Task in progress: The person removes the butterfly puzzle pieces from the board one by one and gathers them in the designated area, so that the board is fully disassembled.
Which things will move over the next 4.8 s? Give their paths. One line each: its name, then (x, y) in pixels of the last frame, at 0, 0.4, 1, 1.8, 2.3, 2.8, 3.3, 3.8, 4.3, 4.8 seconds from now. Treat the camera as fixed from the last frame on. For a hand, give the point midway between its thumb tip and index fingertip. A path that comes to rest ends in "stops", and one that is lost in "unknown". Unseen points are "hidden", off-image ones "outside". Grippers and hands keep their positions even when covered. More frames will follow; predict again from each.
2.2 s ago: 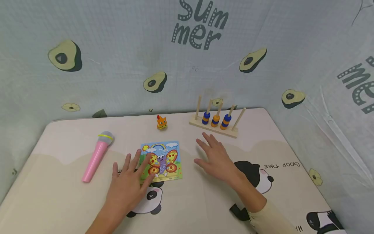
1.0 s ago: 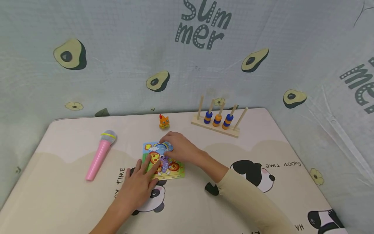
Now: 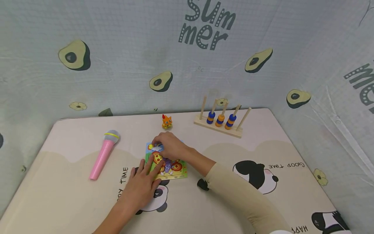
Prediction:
puzzle piece with yellow sun: (153, 149) (153, 148) (154, 148) (153, 149) (153, 148) (154, 148) (164, 145) (179, 143) (190, 142) (191, 142)
right hand: (153, 149) (153, 149) (153, 149) (152, 149) (151, 150) (152, 148) (162, 147) (177, 144) (188, 142) (190, 142)

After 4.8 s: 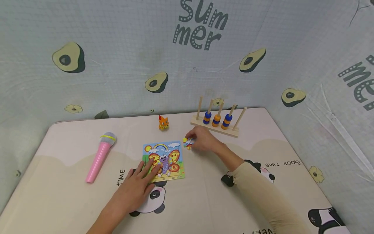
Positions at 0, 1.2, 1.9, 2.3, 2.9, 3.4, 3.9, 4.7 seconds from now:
right hand: (187, 143) (186, 142) (171, 145) (163, 148) (157, 151) stops

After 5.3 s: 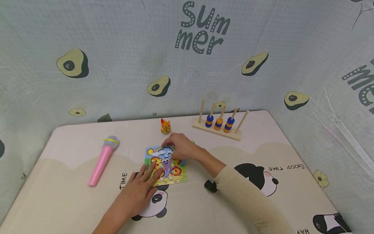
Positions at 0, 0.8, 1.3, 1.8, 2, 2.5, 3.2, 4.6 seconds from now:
puzzle piece with rainbow: (165, 151) (183, 146) (191, 143) (195, 144) (198, 143) (200, 144) stops
right hand: (164, 152) (179, 148) (188, 143) (193, 143) (195, 143) (199, 143) (202, 144) (202, 143)

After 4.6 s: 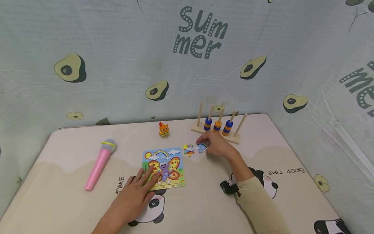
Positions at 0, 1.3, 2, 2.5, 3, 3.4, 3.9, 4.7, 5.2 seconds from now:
puzzle piece with cloud and wing tip: (175, 154) (175, 154) (175, 154) (174, 155) (174, 155) (174, 155) (175, 153) (190, 151) (201, 148)
right hand: (201, 147) (170, 156) (169, 159) (170, 159) (169, 156) (169, 156) (170, 154) (187, 150) (198, 147)

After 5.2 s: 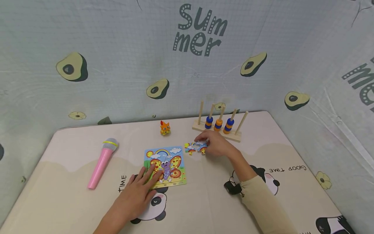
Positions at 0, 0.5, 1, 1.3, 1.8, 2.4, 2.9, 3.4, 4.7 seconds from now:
puzzle piece with cloud and wing tip: (202, 146) (208, 145) (214, 144) stops
right hand: (199, 145) (206, 144) (211, 143) (213, 143) (214, 144) (214, 144) (214, 144) (211, 143) (163, 161)

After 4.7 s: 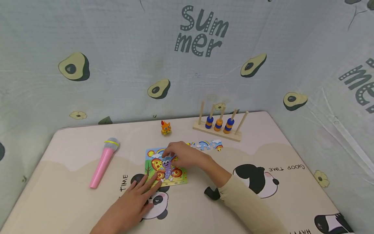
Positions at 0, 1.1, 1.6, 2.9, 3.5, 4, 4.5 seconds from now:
puzzle piece with wing and greenery: (154, 165) (153, 165) (154, 164) (161, 162) (177, 160) (187, 158) (192, 158)
right hand: (164, 161) (152, 166) (152, 167) (159, 165) (174, 162) (185, 160) (191, 160)

